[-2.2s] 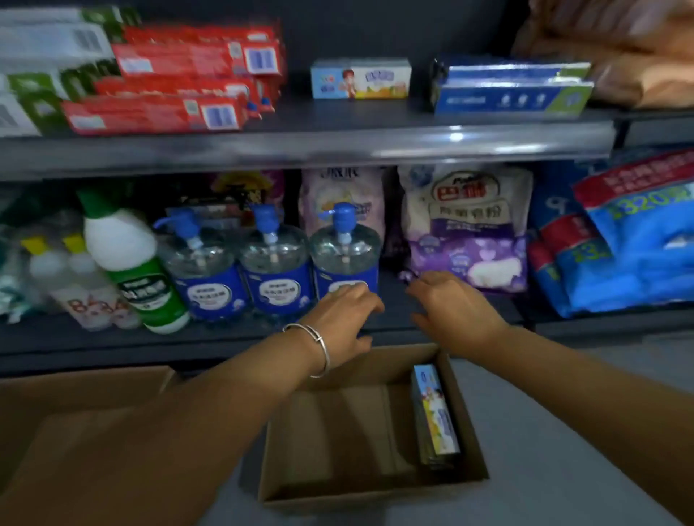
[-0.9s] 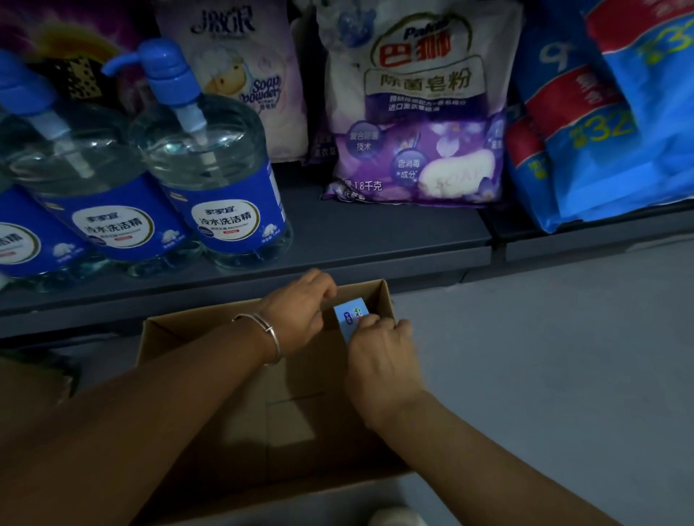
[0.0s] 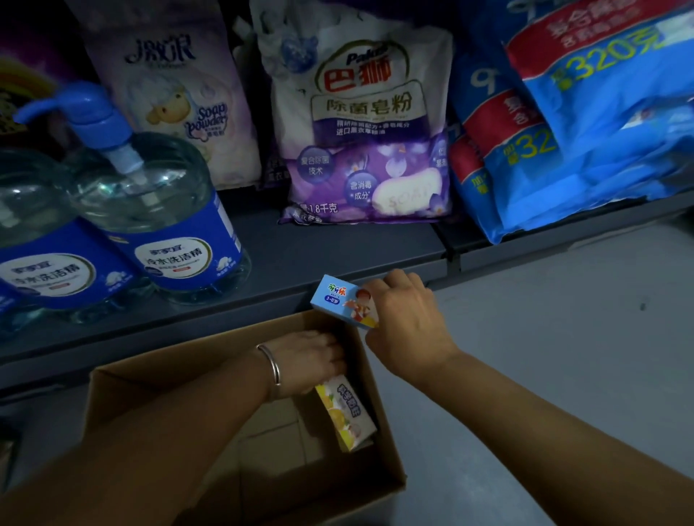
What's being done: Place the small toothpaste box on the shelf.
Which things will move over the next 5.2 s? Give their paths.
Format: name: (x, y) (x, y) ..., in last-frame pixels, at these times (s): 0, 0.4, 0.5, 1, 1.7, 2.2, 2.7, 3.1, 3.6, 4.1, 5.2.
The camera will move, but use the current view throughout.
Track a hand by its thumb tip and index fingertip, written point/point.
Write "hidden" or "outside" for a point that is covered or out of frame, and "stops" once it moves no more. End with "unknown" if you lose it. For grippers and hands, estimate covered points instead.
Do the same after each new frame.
small light-blue children's toothpaste box: (358, 306) (316, 167) outside hidden outside outside outside outside stops
small light-blue children's toothpaste box: (342, 407) (297, 320) (262, 251) hidden outside outside outside outside outside outside outside
small light-blue children's toothpaste box: hidden (328, 436) (328, 436) (328, 436) (328, 436) (328, 436) (328, 436) (328, 436) (328, 436) (328, 436) (331, 373)
left hand: (320, 371)/(344, 356) (210, 357)/(247, 295) (148, 308)/(198, 220) unknown
right hand: (361, 318)/(357, 273) (337, 217)/(312, 120) (327, 118)/outside unknown

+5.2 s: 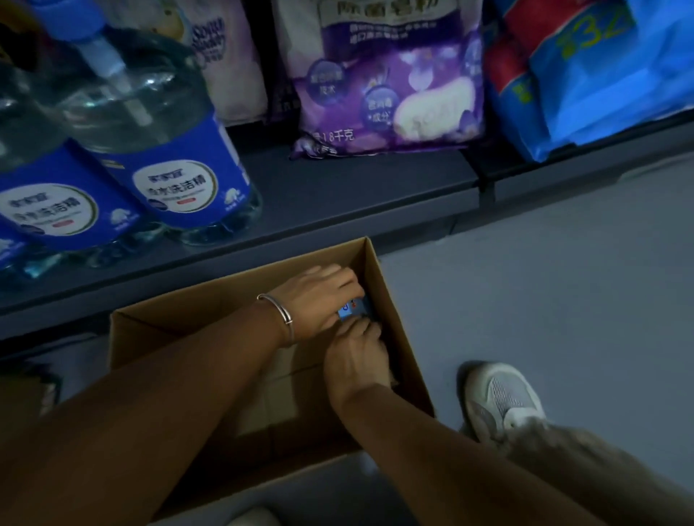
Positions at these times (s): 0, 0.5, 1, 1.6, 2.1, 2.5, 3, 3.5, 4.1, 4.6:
small light-blue children's toothpaste box: (354, 312) (365, 304) (383, 292) (433, 252) (426, 272) (434, 229) hidden hidden hidden hidden
small light-blue children's toothpaste box: hidden hidden (361, 333) (378, 343) (368, 357) (350, 346) hidden hidden hidden hidden
left hand: (348, 309)/(368, 286) (349, 305)/(380, 290) (345, 281)/(386, 246) (359, 296)/(373, 269) (337, 369)/(358, 353) (308, 366)/(336, 340) outside unknown

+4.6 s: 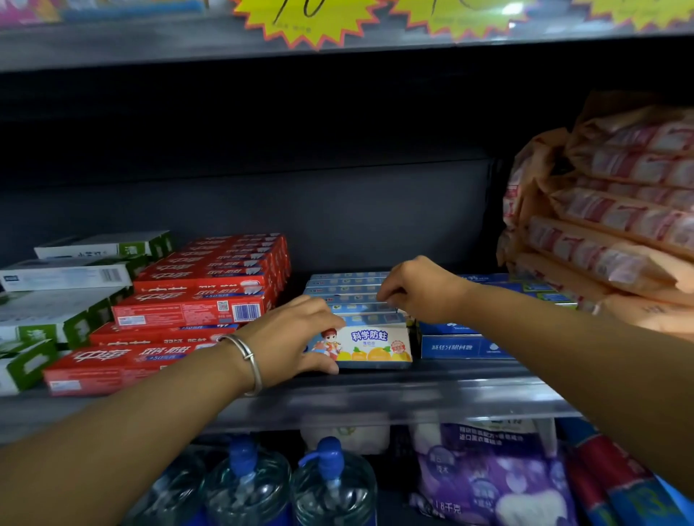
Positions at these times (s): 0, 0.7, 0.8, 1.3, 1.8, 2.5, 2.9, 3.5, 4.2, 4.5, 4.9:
small light-blue children's toothpaste box: (360, 343) (366, 363) stops
dark blue toothpaste box: (472, 344) (472, 344) (472, 344) (491, 341) (498, 332) (492, 341) (496, 336) (491, 338) (507, 338) (513, 341) (515, 340)
left hand: (348, 369)/(351, 321) (441, 336)/(439, 298) (455, 333)/(449, 296) (468, 331)/(443, 295) (459, 342)/(436, 295) (442, 343)/(420, 308) (445, 340)/(433, 326) (442, 342)/(424, 315) (440, 351)/(424, 326) stops
right hand: (389, 294)/(376, 296) (490, 302)/(469, 290) (505, 309)/(485, 293) (506, 343)/(491, 318) (524, 349)/(500, 300) (499, 334)/(481, 293) (498, 329)/(472, 291) (456, 328)/(455, 280) (440, 340)/(434, 282) stops

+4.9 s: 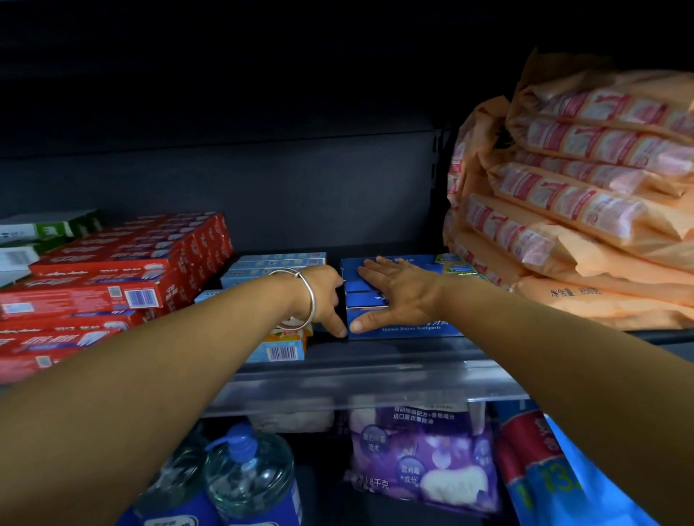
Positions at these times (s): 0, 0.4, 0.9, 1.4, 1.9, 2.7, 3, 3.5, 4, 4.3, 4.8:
small light-blue children's toothpaste box: (271, 348) (271, 348) (239, 345) (208, 339) (154, 357) (81, 348) stops
dark blue toothpaste box: (414, 325) (432, 318) stops
left hand: (349, 336)/(342, 305) (293, 288)/(311, 266) (204, 302)/(231, 279) (188, 318)/(204, 296) (153, 336)/(161, 312) (164, 316)/(179, 309) (165, 326)/(188, 313) (170, 317)/(197, 314) (172, 317)/(200, 311) (174, 319)/(202, 313) (175, 315)/(206, 313)
right hand: (350, 325)/(356, 264) (319, 327)/(322, 273) (265, 319)/(279, 315) (234, 347)/(251, 328) (236, 337)/(228, 301) (261, 302)/(254, 286) (259, 302)/(258, 291) (246, 304)/(243, 289) (232, 317)/(233, 292) (235, 307)/(236, 289) (220, 326)/(228, 303)

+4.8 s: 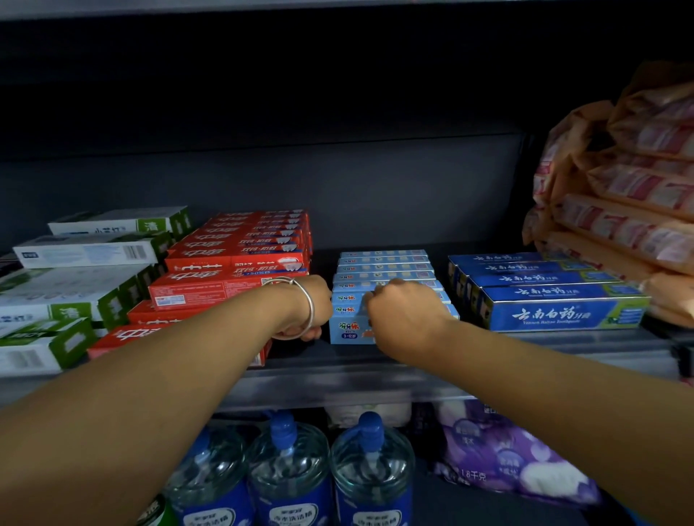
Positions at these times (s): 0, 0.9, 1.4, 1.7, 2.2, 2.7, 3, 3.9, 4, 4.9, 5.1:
red toothpaste box: (226, 289) (226, 289) (226, 289) (226, 289) (226, 289) (219, 290) (202, 283) (219, 274) (214, 283) stops
left hand: (315, 308)/(331, 307) (320, 306)/(337, 306) (326, 303)/(346, 299) (316, 312)/(329, 301) (265, 326)/(270, 331) (163, 312)/(167, 288) (158, 307)/(156, 268) (176, 294)/(172, 269) (175, 290)/(174, 271) (176, 296)/(182, 284) (173, 294)/(180, 282)
right hand: (370, 318)/(367, 296) (396, 292)/(384, 281) (399, 293)/(386, 281) (400, 289)/(386, 276) (325, 296)/(314, 283) (259, 308)/(255, 288) (235, 296)/(230, 271) (206, 285)/(196, 242) (196, 280)/(195, 246) (173, 277)/(186, 243) (170, 277)/(174, 241)

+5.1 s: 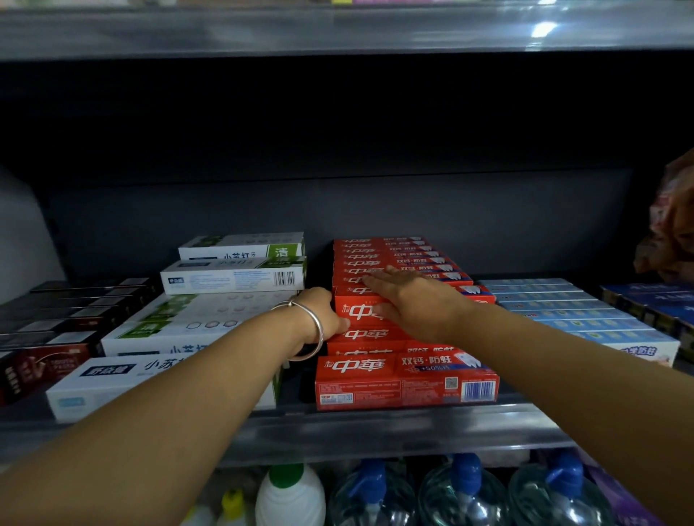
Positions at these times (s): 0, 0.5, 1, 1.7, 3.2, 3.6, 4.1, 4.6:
red toothpaste box: (407, 380) (407, 380) (407, 380) (408, 388) (421, 380) stops
left hand: (353, 322)/(346, 310) (344, 316)/(337, 313) (345, 336)/(338, 330) (342, 372)/(327, 347) (350, 370)/(339, 352) (353, 373)/(335, 339) (355, 377)/(341, 332) (336, 383)/(323, 330)
right hand: (369, 305)/(357, 267) (368, 303)/(351, 272) (424, 329)/(403, 326) (404, 398)/(389, 346) (430, 365)/(416, 338) (430, 363)/(416, 339) (430, 359)/(415, 338) (421, 380)/(398, 343)

